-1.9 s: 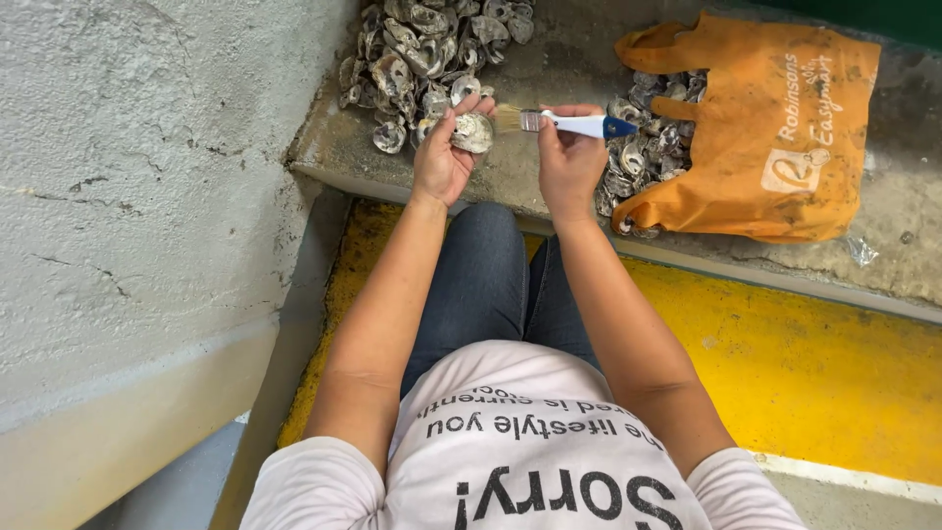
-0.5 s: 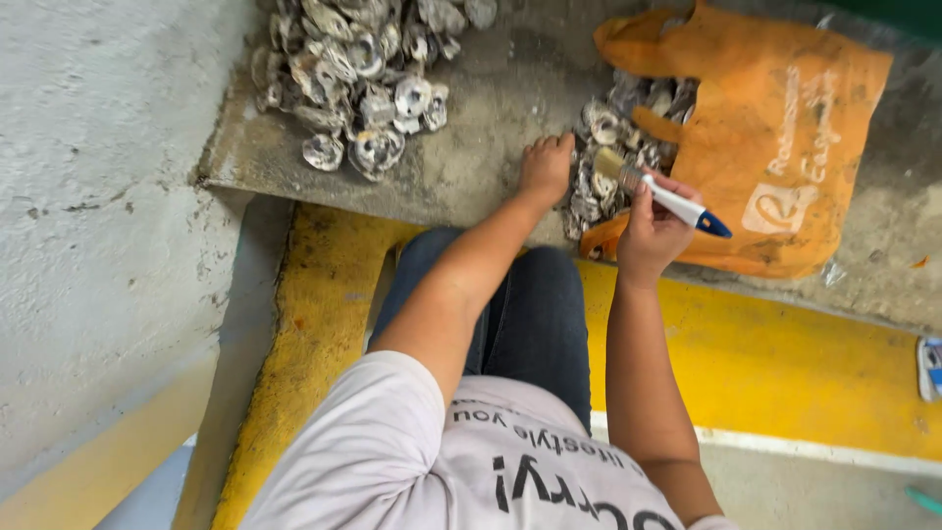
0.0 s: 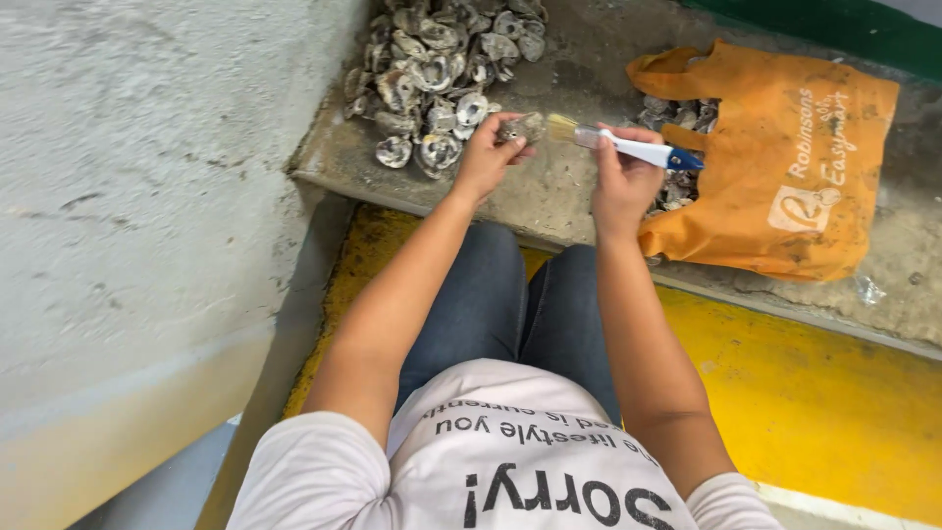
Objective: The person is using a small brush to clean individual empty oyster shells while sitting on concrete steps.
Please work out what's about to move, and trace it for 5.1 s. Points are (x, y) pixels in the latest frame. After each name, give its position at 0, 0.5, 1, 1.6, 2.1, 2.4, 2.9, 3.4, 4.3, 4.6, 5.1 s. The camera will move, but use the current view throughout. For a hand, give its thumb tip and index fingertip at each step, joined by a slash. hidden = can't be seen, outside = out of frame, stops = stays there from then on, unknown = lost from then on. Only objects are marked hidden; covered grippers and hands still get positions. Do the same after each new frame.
small white and blue paintbrush: (624, 144) (568, 145) (572, 146) (565, 142) (575, 139) (579, 131) (558, 145) (576, 136) (576, 135) (570, 132) (565, 133)
small gray-brown oyster shell: (523, 128) (484, 137) (488, 130) (485, 129) (479, 130) (481, 126) (483, 125) (486, 124) (487, 124) (484, 122) (479, 125)
left hand: (523, 141)/(522, 119) (499, 149)/(493, 127) (485, 136)/(480, 119) (487, 139)/(482, 122) (489, 143)/(480, 130) (477, 139)/(468, 127) (479, 128)/(483, 112) (490, 135)/(486, 107) (489, 140)/(471, 78) (495, 141)/(483, 86) (495, 139)/(485, 114)
right hand: (604, 138)/(619, 134) (549, 139)/(564, 135) (558, 140)/(569, 137) (550, 138)/(562, 133) (557, 130)/(567, 126) (560, 124)/(572, 120) (541, 144)/(554, 136) (554, 131)/(569, 123) (557, 127)/(570, 124) (556, 127)/(569, 122) (544, 127)/(560, 123)

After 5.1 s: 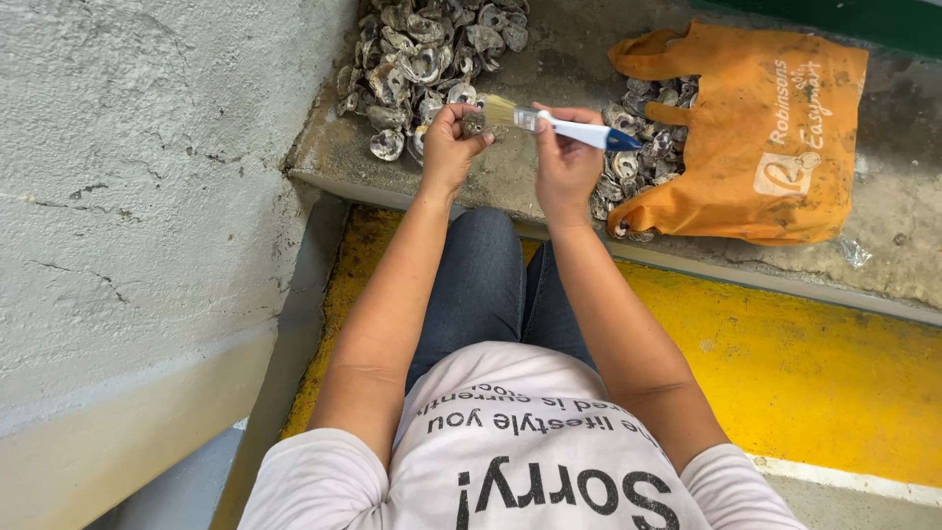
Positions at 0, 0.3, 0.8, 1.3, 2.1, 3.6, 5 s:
small white and blue paintbrush: (561, 127) (570, 126) (570, 132) (568, 133) (549, 135) (551, 127) (540, 135)
left hand: (491, 136)/(480, 111) (488, 135)/(476, 110) (470, 115)/(471, 100) (474, 115)/(478, 107) (476, 107)/(485, 123) (478, 134)/(476, 136) (474, 111)/(472, 121)
right hand: (539, 122)/(555, 117) (551, 120)/(565, 114) (553, 125)/(564, 121) (547, 128)/(559, 125) (532, 132)/(544, 124) (530, 122)/(542, 114) (524, 131)/(532, 129)

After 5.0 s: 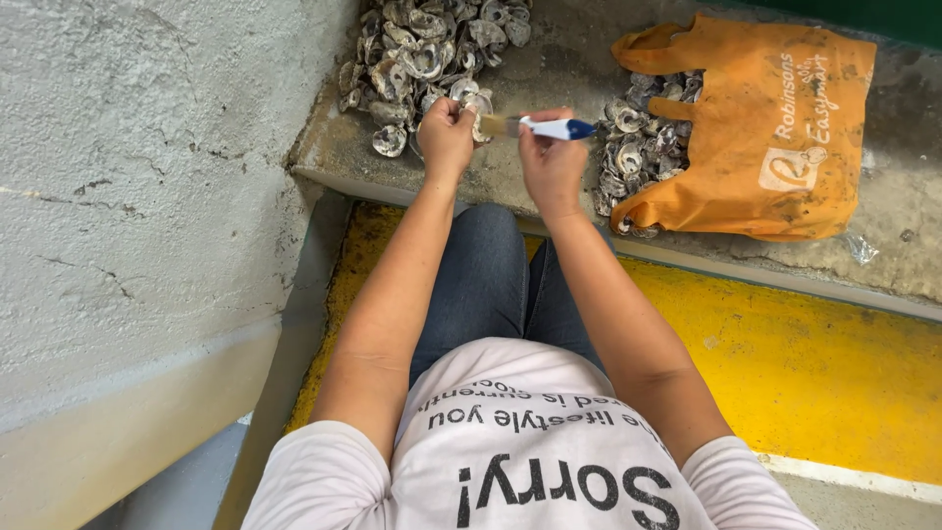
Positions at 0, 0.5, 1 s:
small white and blue paintbrush: (539, 128) (535, 126) (559, 120)
left hand: (473, 105)/(470, 115) (488, 135)/(488, 100) (476, 135)/(480, 109)
right hand: (522, 124)/(531, 122) (514, 127)/(526, 118) (541, 117)/(555, 109)

